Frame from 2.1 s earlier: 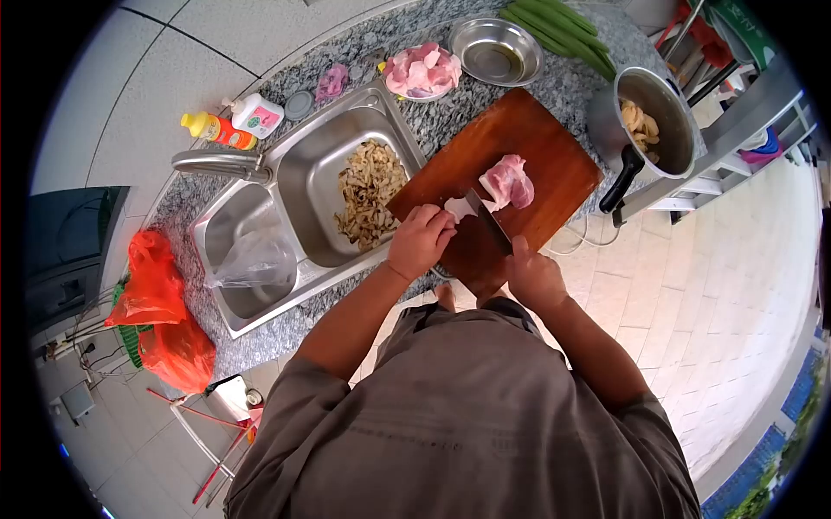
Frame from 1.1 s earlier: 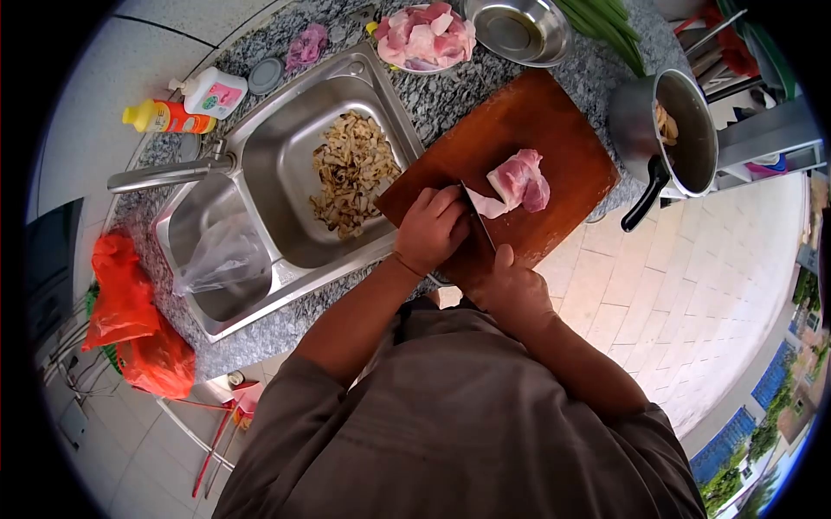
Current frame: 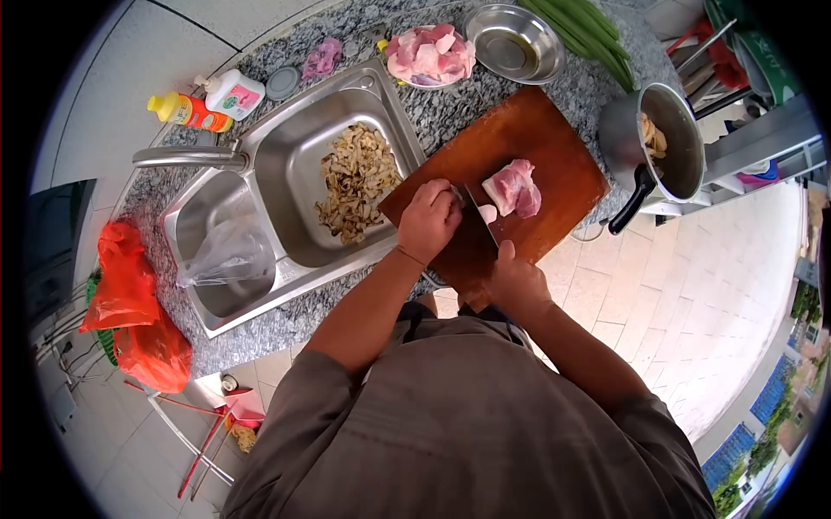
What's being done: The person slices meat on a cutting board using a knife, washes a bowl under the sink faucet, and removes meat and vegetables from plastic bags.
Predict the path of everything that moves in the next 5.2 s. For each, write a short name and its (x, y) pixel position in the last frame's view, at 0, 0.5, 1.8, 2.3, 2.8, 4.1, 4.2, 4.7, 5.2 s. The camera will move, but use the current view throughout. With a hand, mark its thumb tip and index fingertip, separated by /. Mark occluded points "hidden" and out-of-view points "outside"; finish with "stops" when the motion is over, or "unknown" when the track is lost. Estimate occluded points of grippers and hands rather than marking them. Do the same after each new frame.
cleaver with wooden handle: (484, 221) (534, 214) (551, 201) stops
large chunk of raw pork: (513, 189) (513, 189) (513, 189) (513, 189) (513, 189) (515, 205) (510, 215) (486, 212) (465, 211)
small fatty piece of pork: (487, 213) (489, 215) (453, 196) (462, 203) (429, 37) hidden hidden hidden hidden
left hand: (453, 206)/(453, 199) (474, 218)/(471, 205) (422, 39)/(416, 36) (471, 222)/(472, 200) (439, 40)/(436, 21) (518, 208)/(517, 196) (512, 212)/(513, 198) (493, 235)/(499, 211) (449, 213)/(461, 186)
right hand: (500, 272)/(507, 255) (535, 253)/(547, 248) (557, 245)/(566, 237) stops

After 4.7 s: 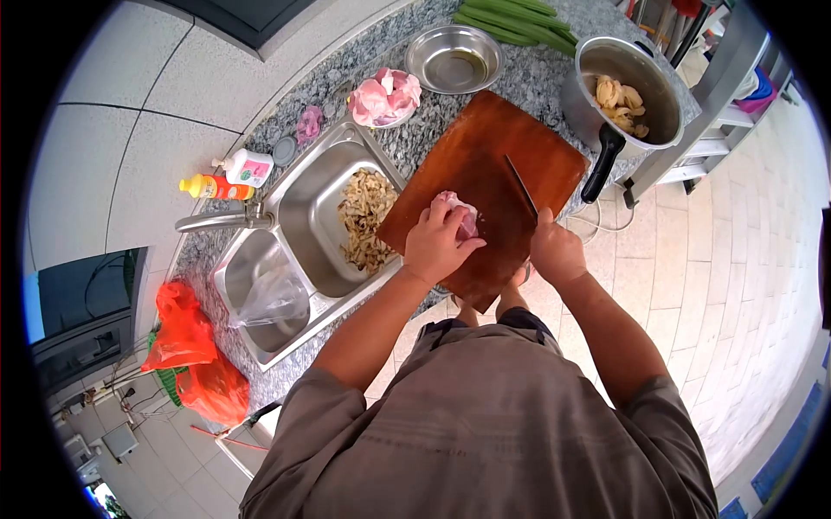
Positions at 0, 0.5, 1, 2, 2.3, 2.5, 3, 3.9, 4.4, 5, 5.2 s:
cleaver with wooden handle: (523, 189) (525, 190) (524, 189) (496, 231) (493, 237) (481, 241) (492, 229) (478, 231) (473, 233) (428, 202) (475, 233)
large chunk of raw pork: (457, 217) (442, 221) (431, 216) (465, 228) (472, 229) (468, 229) (458, 224) (461, 202) stops
left hand: (469, 235)/(466, 213) (425, 226)/(434, 200) (427, 220)/(428, 203) (475, 265)/(475, 252) (469, 236)/(465, 226) (469, 242)/(467, 231) (474, 243)/(469, 223) (452, 225)/(442, 211) (449, 226)/(438, 216) (451, 228)/(438, 217) (437, 229)/(427, 223)
right hand: (542, 235)/(546, 228) (541, 233)/(548, 227) (543, 234)/(547, 226) (523, 273)/(527, 267) (522, 275)/(524, 269) (518, 275)/(520, 270) (519, 263)/(527, 256) (503, 263)/(511, 255) (497, 267)/(505, 260) (471, 240)/(469, 224) (505, 266)/(510, 253)

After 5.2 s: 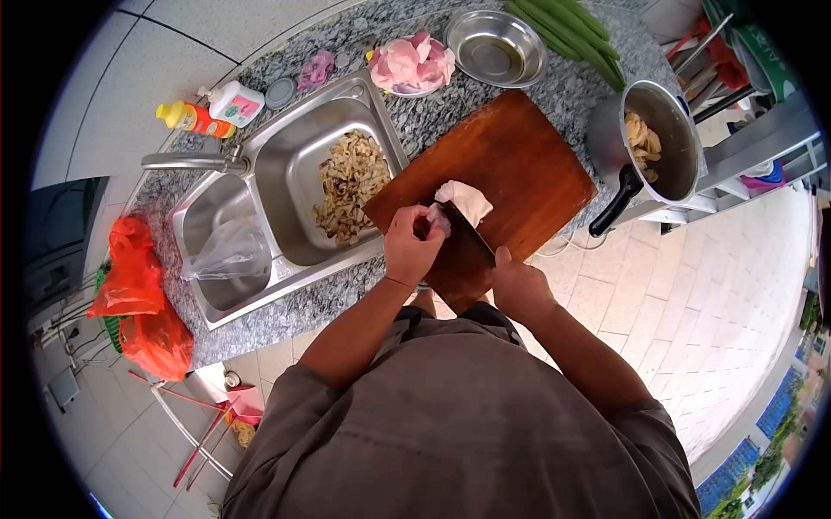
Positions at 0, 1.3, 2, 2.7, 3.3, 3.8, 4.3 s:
cleaver with wooden handle: (473, 234) (546, 224) (467, 240) (436, 223) (425, 199) (423, 190) (443, 229)
large chunk of raw pork: (466, 201) (462, 215) (437, 224) (431, 213) (427, 201) (427, 196) (430, 210)
small lean piece of pork: (438, 221) (513, 148) stops
left hand: (434, 220)/(425, 212) (452, 213)/(458, 205) (431, 244)/(430, 224) (430, 235)/(428, 222) (426, 225)/(422, 217) stops
right hand: (496, 275)/(504, 263) (546, 263)/(557, 261) (485, 282)/(496, 275) (449, 284)/(464, 262) (448, 250)/(451, 233) (442, 242)/(451, 223) (459, 276)/(466, 255)

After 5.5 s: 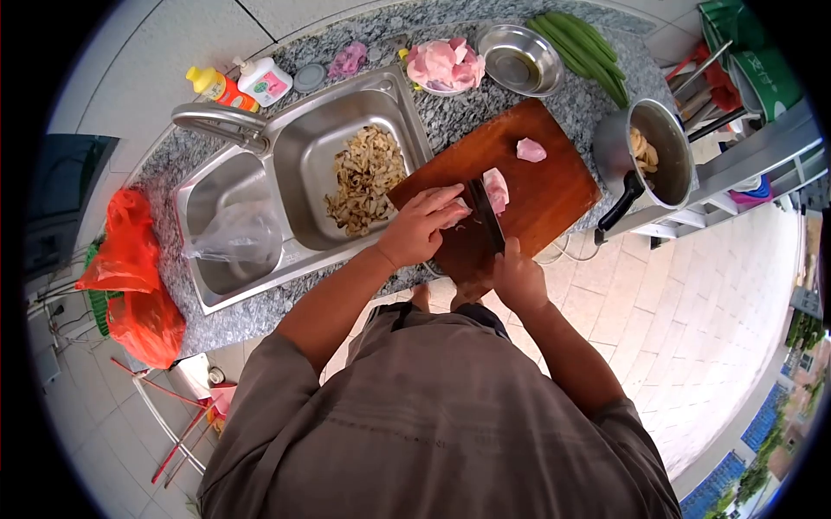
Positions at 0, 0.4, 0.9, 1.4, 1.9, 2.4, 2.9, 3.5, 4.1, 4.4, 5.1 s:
cleaver with wooden handle: (490, 218) (459, 220) (452, 201) (472, 219) (546, 222) (538, 221) stops
large chunk of raw pork: (454, 210) (454, 204) (454, 199) (437, 209) (501, 199) (489, 183) (447, 188) (479, 208) (476, 181) (499, 216) (461, 169)
left hand: (445, 225)/(461, 213) (447, 227)/(445, 213) (446, 215)/(446, 206) (436, 209)/(434, 199) (499, 207)/(506, 189) (490, 185)/(493, 172) (450, 185)/(457, 161) (479, 231)/(486, 202) (481, 183)/(486, 174) (499, 216)/(502, 207) (467, 162)/(469, 147)
right hand: (497, 257)/(508, 251) (486, 267)/(490, 253) (487, 249)/(488, 231) (497, 263)/(502, 247) (548, 257)/(557, 252) (542, 262)/(551, 253) stops

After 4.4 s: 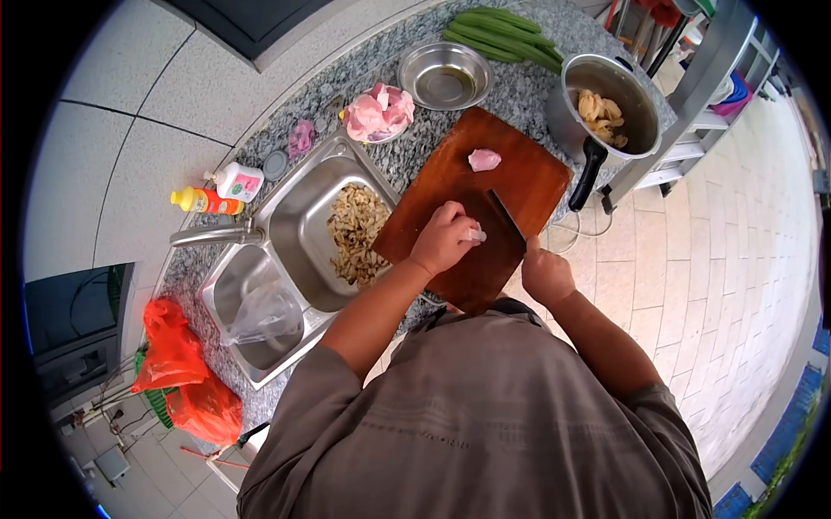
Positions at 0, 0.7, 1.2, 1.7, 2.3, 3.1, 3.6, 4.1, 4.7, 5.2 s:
cleaver with wooden handle: (508, 222) (511, 222) (509, 223) (495, 212) stops
white ceramic bowl: (379, 118) (379, 118) (379, 118) (379, 118) (379, 118) (379, 118) (379, 118) (383, 117) (382, 120) (379, 165)
large chunk of raw pork: (471, 235) (419, 206) (382, 166) (334, 94) (370, 86) hidden hidden hidden hidden hidden
pile of raw pork slices: (379, 112) (379, 112) (379, 112) (379, 112) (379, 112) (379, 112) (379, 112) (379, 106) (376, 102) (373, 141)
left hand: (471, 234)/(471, 226) (421, 198)/(420, 183) (361, 143)/(376, 139) (314, 72)/(330, 76) (367, 75)/(378, 78) (363, 82)/(377, 80) (356, 81)/(373, 79) (356, 82)/(374, 82) (363, 92)/(369, 85) (352, 138)/(354, 127)
right hand: (530, 262)/(534, 253) (531, 262)/(533, 250) (525, 257)/(533, 252) (510, 243)/(516, 218) (409, 131)/(417, 101) (364, 131)/(377, 78) (393, 133)/(405, 90) (405, 135)/(420, 120) (392, 130)/(396, 117) (393, 174)/(397, 151)

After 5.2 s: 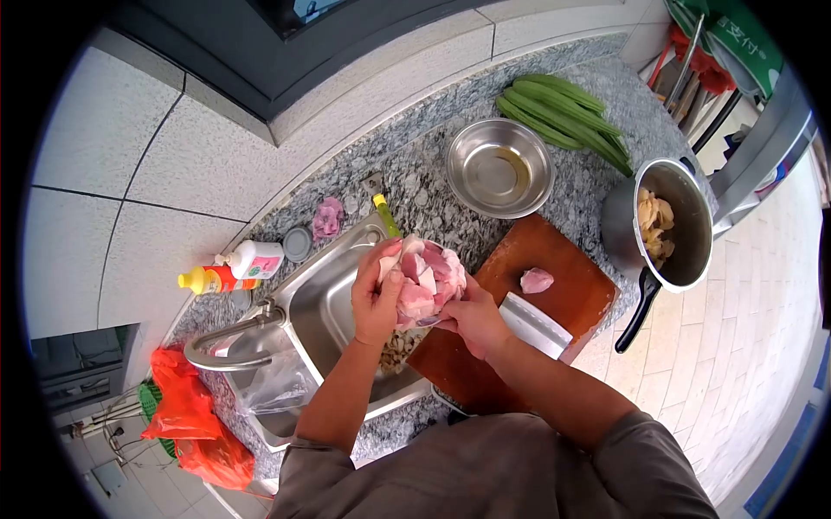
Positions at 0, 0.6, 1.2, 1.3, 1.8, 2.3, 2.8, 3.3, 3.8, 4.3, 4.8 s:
white ceramic bowl: (423, 288) (448, 379) (513, 324) (532, 266) (528, 140) (540, 108) (527, 172) (428, 245) (427, 221) stops
small lean piece of pork: (536, 280) (536, 280) (536, 280) (536, 280) (536, 280) (536, 280) (536, 280) (536, 280) (530, 281) (534, 270) (498, 269)
pile of raw pork slices: (425, 280) (448, 356) (509, 291) (526, 239) (511, 167) (504, 170) stops
left hand: (398, 270)/(400, 249) (397, 374)/(411, 342) (475, 293)/(486, 266) (496, 226)/(505, 209) (489, 126)/(502, 147) (477, 148)/(470, 152) (473, 225)/(467, 211) (419, 278)/(427, 274) (424, 247)/(427, 245) (428, 278)/(424, 269) (369, 359)/(366, 348)
right hand: (440, 306)/(444, 267) (479, 393)/(469, 342) (548, 337)/(532, 313) (561, 276)/(547, 256) (534, 158)/(543, 114) (560, 130)/(545, 78) (564, 194)/(550, 179) (543, 246)/(541, 237) (540, 288)/(536, 276) (533, 281)/(539, 275) (482, 277)/(489, 252)

